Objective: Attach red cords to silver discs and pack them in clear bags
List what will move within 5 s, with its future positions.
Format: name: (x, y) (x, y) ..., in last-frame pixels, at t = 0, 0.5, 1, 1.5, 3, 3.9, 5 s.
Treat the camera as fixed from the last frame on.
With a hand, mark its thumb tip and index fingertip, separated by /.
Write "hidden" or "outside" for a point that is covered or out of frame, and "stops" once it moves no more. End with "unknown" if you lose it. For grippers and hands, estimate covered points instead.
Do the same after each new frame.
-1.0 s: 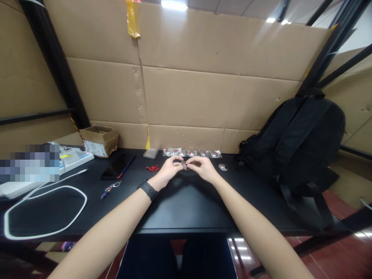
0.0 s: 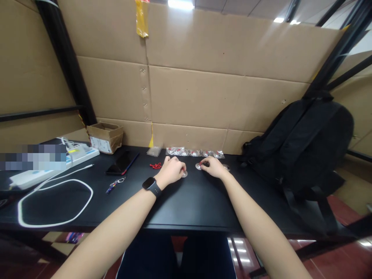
silver disc with red cord: (199, 166) (198, 168) (197, 162) (190, 156) (194, 160) (203, 161) (193, 173)
silver disc with red cord: (184, 174) (184, 172) (189, 159) (187, 156) (193, 160) (202, 161) (192, 173)
left hand: (183, 170)/(185, 173) (185, 168)/(184, 172) (187, 157)/(187, 158) (187, 154)/(189, 156) (154, 148)/(153, 143) (188, 174)/(192, 175) (186, 172)/(186, 173)
right hand: (202, 167)/(200, 164) (200, 164)/(199, 165) (200, 159)/(200, 161) (192, 155)/(192, 156) (191, 164)/(191, 154) (203, 166)/(202, 159) (193, 179)/(195, 173)

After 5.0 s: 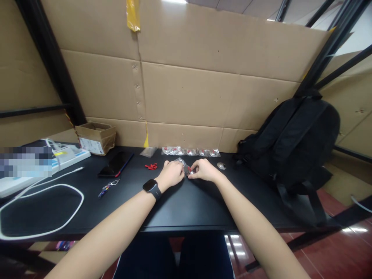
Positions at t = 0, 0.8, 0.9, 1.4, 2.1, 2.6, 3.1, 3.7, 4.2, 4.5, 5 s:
silver disc with red cord: (189, 172) (183, 168) (183, 167) (183, 167) (182, 168) (183, 169) (185, 170) (186, 167) (185, 166) (185, 167) (184, 164)
silver disc with red cord: (188, 172) (182, 167) (182, 167) (182, 166) (181, 168) (182, 169) (184, 170) (185, 167) (184, 166) (184, 167) (183, 164)
left hand: (183, 171)/(182, 173) (181, 175)/(183, 165) (181, 174)/(183, 164) (179, 172)/(182, 164) (182, 174)/(185, 162) (183, 176)/(191, 162) (185, 179)/(190, 164) (182, 169)/(181, 169) (180, 164)/(178, 170) (180, 166)/(183, 165) (182, 165)/(181, 166)
right hand: (189, 178)/(191, 173) (188, 171)/(187, 170) (188, 171)/(187, 170) (188, 169)/(186, 170) (184, 172)/(183, 173) (185, 167)/(189, 162) (188, 169)/(188, 163) (190, 170)/(190, 168) (192, 164)/(192, 169) (193, 168)/(186, 165) (187, 164)/(185, 163)

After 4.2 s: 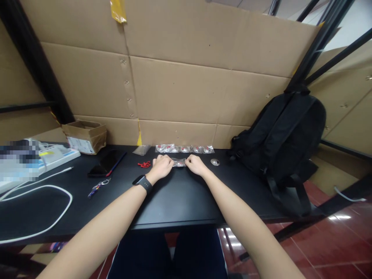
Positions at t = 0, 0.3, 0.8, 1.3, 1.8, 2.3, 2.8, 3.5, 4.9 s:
silver disc with red cord: (179, 163) (179, 164) (177, 161) (186, 148) hidden hidden hidden hidden hidden
silver disc with red cord: (178, 163) (178, 165) (176, 161) (185, 148) hidden hidden hidden hidden hidden
small clear plastic bag: (179, 163) (179, 164) (177, 160) (186, 148) (183, 148) (184, 148) (184, 148) (184, 148) hidden
small clear plastic bag: hidden hidden hidden hidden hidden hidden (142, 147) (133, 137) (177, 159)
silver disc: (215, 162) (215, 162) (215, 162) (215, 162) (215, 162) (215, 162) (215, 160) (215, 160) (198, 155)
left hand: (173, 161)/(171, 167) (173, 163)/(176, 163) (175, 162)/(174, 163) (168, 152)/(169, 152) (139, 147)/(141, 144) (144, 148)/(143, 146) (144, 153)/(143, 144) (133, 139)/(132, 133) (148, 163)/(148, 164)
right hand: (186, 161)/(186, 166) (187, 165)/(179, 162) (181, 161)/(178, 160) (185, 151)/(186, 143) (186, 148)/(188, 142) (214, 159)/(214, 153) (215, 165)/(213, 159) (215, 165)/(214, 158) (199, 161)/(199, 154)

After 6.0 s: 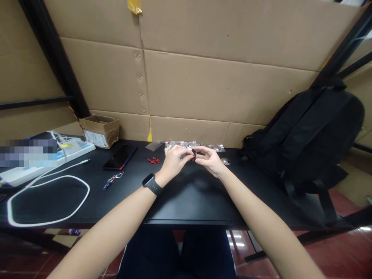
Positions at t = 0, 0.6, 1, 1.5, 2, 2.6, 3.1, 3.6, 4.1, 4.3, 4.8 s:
silver disc: (194, 154) (194, 154) (192, 155) (192, 156) (191, 156) (191, 168) (191, 174) stops
silver disc: (226, 161) (226, 161) (226, 161) (226, 161) (226, 161) (226, 161) (226, 161) (227, 160) (215, 150) (201, 152) (193, 154)
short red cord: (192, 156) (191, 155) (191, 156) (192, 157) (193, 157) (192, 164) (192, 170) (190, 174) stops
short red cord: hidden hidden hidden hidden hidden hidden hidden hidden (158, 154) (168, 148) (193, 156)
left hand: (193, 156)/(193, 157) (191, 156)/(191, 158) (190, 155)/(190, 156) (190, 158)/(190, 157) (190, 157)/(190, 153) (190, 165)/(191, 165) (190, 170)/(189, 171) (154, 156)/(156, 155) (157, 153)/(157, 156) (168, 147)/(167, 149) (191, 154)/(193, 152)
right hand: (196, 161)/(195, 149) (194, 162)/(194, 149) (193, 162)/(193, 153) (193, 164)/(192, 154) (194, 158)/(193, 156) (193, 163)/(193, 165) (220, 163)/(218, 156) (226, 163)/(222, 159) (214, 151)/(213, 145) (206, 152)/(204, 144) (198, 155)/(196, 144)

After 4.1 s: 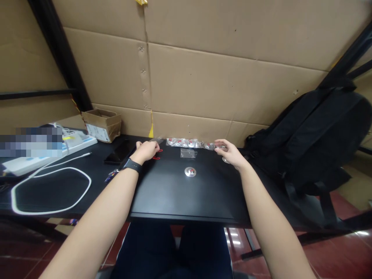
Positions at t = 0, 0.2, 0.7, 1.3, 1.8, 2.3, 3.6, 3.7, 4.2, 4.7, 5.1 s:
silver disc: (217, 147) (203, 148) (195, 149) (195, 146) (194, 147) (193, 150) (191, 150) (191, 150) (201, 152) (204, 153) (204, 158)
short red cord: (159, 150) (169, 144) (194, 152) (193, 151) (189, 151) (190, 152) (192, 152) (192, 152) (198, 155) (199, 156) (202, 159)
left hand: (157, 149)/(157, 151) (169, 143)/(168, 145) (192, 151)/(194, 149) (192, 151)/(192, 151) (190, 151)/(191, 152) (192, 153)/(192, 154) (193, 152)/(194, 154) (194, 153)/(194, 155) (198, 161)/(198, 159) (199, 160)/(199, 157) (192, 156)/(196, 151)
right hand: (215, 149)/(214, 143) (207, 149)/(206, 141) (199, 152)/(197, 141) (198, 153)/(197, 141) (194, 156)/(196, 145) (192, 160)/(194, 149) (194, 154)/(193, 152) (194, 153)/(193, 152) (199, 157)/(198, 158) (200, 154)/(199, 156) (203, 156)/(203, 158)

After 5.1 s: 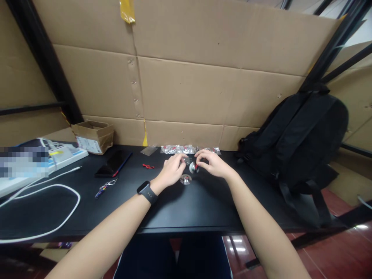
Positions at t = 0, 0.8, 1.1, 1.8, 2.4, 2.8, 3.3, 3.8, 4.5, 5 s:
silver disc: (185, 179) (188, 181) (190, 182) (184, 170) (181, 159) (181, 157) (180, 156) (182, 159) (193, 153) (199, 158)
silver disc: (193, 167) (198, 173) (198, 173) (198, 172) (194, 164) (192, 158) (183, 156) (184, 159) (194, 153) (200, 157)
short red cord: (186, 178) (187, 179) (189, 180) (183, 168) (179, 157) (180, 157) (178, 156) hidden hidden hidden
short red cord: (196, 166) (200, 170) (199, 169) (198, 169) (196, 161) (195, 156) (187, 155) (186, 158) (197, 154) (203, 156)
left hand: (186, 164)/(190, 158) (187, 178)/(186, 179) (191, 179)/(190, 182) (183, 166)/(182, 170) (180, 155)/(181, 158) (179, 154)/(179, 154) (182, 158)/(182, 156) (181, 159)/(181, 157) (178, 157)/(179, 148) (184, 177)/(190, 171)
right hand: (197, 163)/(197, 165) (200, 175)/(199, 171) (200, 174)/(199, 172) (200, 171)/(198, 171) (196, 161)/(196, 163) (195, 156)/(194, 157) (188, 156)/(187, 156) (185, 162)/(184, 154) (190, 160)/(190, 148) (199, 164)/(199, 154)

